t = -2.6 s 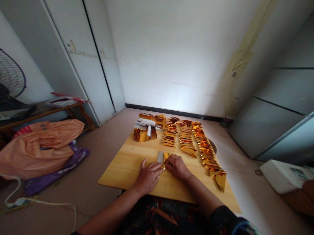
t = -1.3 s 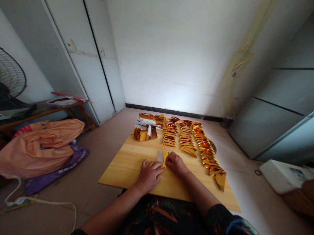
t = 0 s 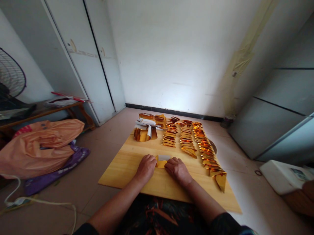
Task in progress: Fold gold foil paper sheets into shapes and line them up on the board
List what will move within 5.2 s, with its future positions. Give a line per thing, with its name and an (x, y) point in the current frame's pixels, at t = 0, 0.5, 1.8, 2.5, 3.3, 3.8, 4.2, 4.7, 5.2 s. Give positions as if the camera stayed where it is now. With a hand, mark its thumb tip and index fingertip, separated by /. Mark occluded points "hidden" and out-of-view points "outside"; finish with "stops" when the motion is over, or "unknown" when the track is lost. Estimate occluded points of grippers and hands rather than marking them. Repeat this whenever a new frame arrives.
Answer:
left hand: (156, 163)/(156, 167) (160, 168)/(157, 167) (155, 167)/(158, 167) (157, 170)/(161, 168) (158, 171)/(163, 166) (158, 171)/(162, 166) (159, 170)/(162, 167) (157, 161)/(157, 160) (155, 161)/(156, 161)
right hand: (166, 167)/(167, 170) (165, 166)/(167, 168) (167, 165)/(166, 166) (166, 161)/(167, 161) (165, 160)/(167, 160) (165, 159)/(167, 160) (168, 159)/(167, 159) (163, 167)/(163, 169) (163, 170)/(161, 165)

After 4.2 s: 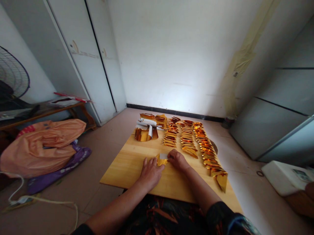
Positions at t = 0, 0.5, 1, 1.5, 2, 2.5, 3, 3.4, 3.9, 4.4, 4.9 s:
left hand: (160, 170)/(163, 167) (158, 161)/(158, 160) (156, 161)/(157, 161) (157, 160)/(159, 161) (157, 161)/(161, 157) (156, 163)/(159, 161) (157, 164)/(159, 159) (156, 165)/(159, 163) (157, 165)/(160, 164) (160, 165)/(162, 164) (161, 165)/(162, 163)
right hand: (169, 159)/(168, 159) (164, 167)/(164, 168) (164, 170)/(162, 165) (161, 165)/(161, 169) (162, 165)/(158, 166) (161, 163)/(160, 165) (162, 162)/(162, 164) (162, 161)/(162, 163) (161, 162)/(162, 163) (164, 161)/(164, 162) (164, 163)/(164, 157)

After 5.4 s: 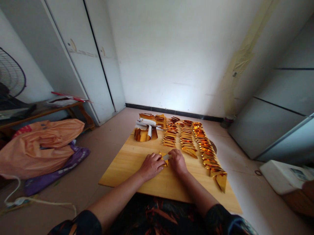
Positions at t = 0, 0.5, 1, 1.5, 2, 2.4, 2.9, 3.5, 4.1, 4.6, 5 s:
left hand: (163, 166)/(165, 164) (163, 164)/(164, 163) (162, 161)/(162, 162) (160, 162)/(162, 162) (162, 158)/(166, 160) (161, 155)/(165, 151) (162, 154)/(163, 154) stops
right hand: (172, 158)/(167, 156) (167, 164)/(166, 164) (166, 163)/(166, 163) (167, 163)/(168, 165) (173, 159)/(171, 161) (174, 156)/(172, 157) (174, 156)/(173, 158) (174, 157)/(173, 159) (171, 156)/(169, 157) (167, 157)/(169, 156) (173, 158)/(170, 157)

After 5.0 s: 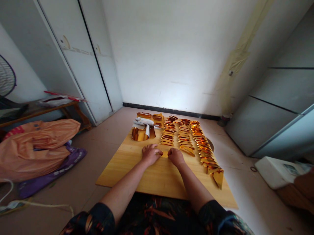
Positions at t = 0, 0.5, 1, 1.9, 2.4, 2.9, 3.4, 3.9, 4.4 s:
left hand: (161, 155)/(162, 154) (158, 154)/(163, 153) (158, 154)/(162, 153) (156, 155)/(159, 155) (154, 158)/(158, 159) (162, 153)/(161, 154) (164, 154)/(164, 155) (165, 159)/(166, 154) (165, 156)/(166, 154)
right hand: (171, 156)/(168, 156) (175, 156)/(172, 155) (166, 155)/(165, 155) (167, 154)/(165, 154) (160, 155)/(165, 150) (167, 152)/(166, 151) (168, 153)/(167, 155) (169, 157)/(169, 157) (169, 156)/(169, 158)

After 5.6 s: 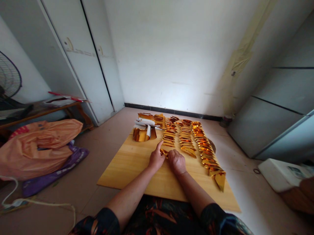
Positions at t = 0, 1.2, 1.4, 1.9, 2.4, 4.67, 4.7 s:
gold foil sheet being folded into an ingot shape: (164, 153) (165, 150) (166, 149) (170, 145) (171, 140) (166, 144) (166, 144)
left hand: (162, 155)/(162, 141) (161, 152)/(160, 142) (163, 152)/(161, 142) (169, 148)/(166, 139) (172, 142)/(167, 134) (165, 153)/(170, 146) (165, 153)/(170, 146)
right hand: (170, 153)/(170, 156) (168, 154)/(169, 152) (169, 153)/(169, 154) (174, 147)/(174, 151) (174, 144)/(172, 143) (177, 124)/(179, 125) (177, 125)/(179, 125)

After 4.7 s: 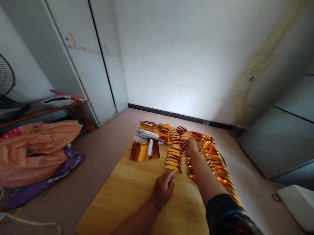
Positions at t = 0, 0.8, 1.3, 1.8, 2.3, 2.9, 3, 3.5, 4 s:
left hand: (170, 180)/(177, 171) (170, 180)/(176, 171) (171, 180)/(177, 172) (171, 180)/(177, 173) (171, 179)/(177, 173) (149, 155)/(147, 151) (149, 153)/(148, 149) (149, 152)/(148, 153) (144, 147)/(143, 149)
right hand: (185, 138)/(188, 139) (184, 137)/(187, 138) (184, 138)/(187, 137) (184, 137)/(187, 137) (184, 137)/(188, 138) (170, 167)/(170, 165) (168, 178)/(167, 176) (170, 194)/(168, 192) (170, 193)/(168, 191)

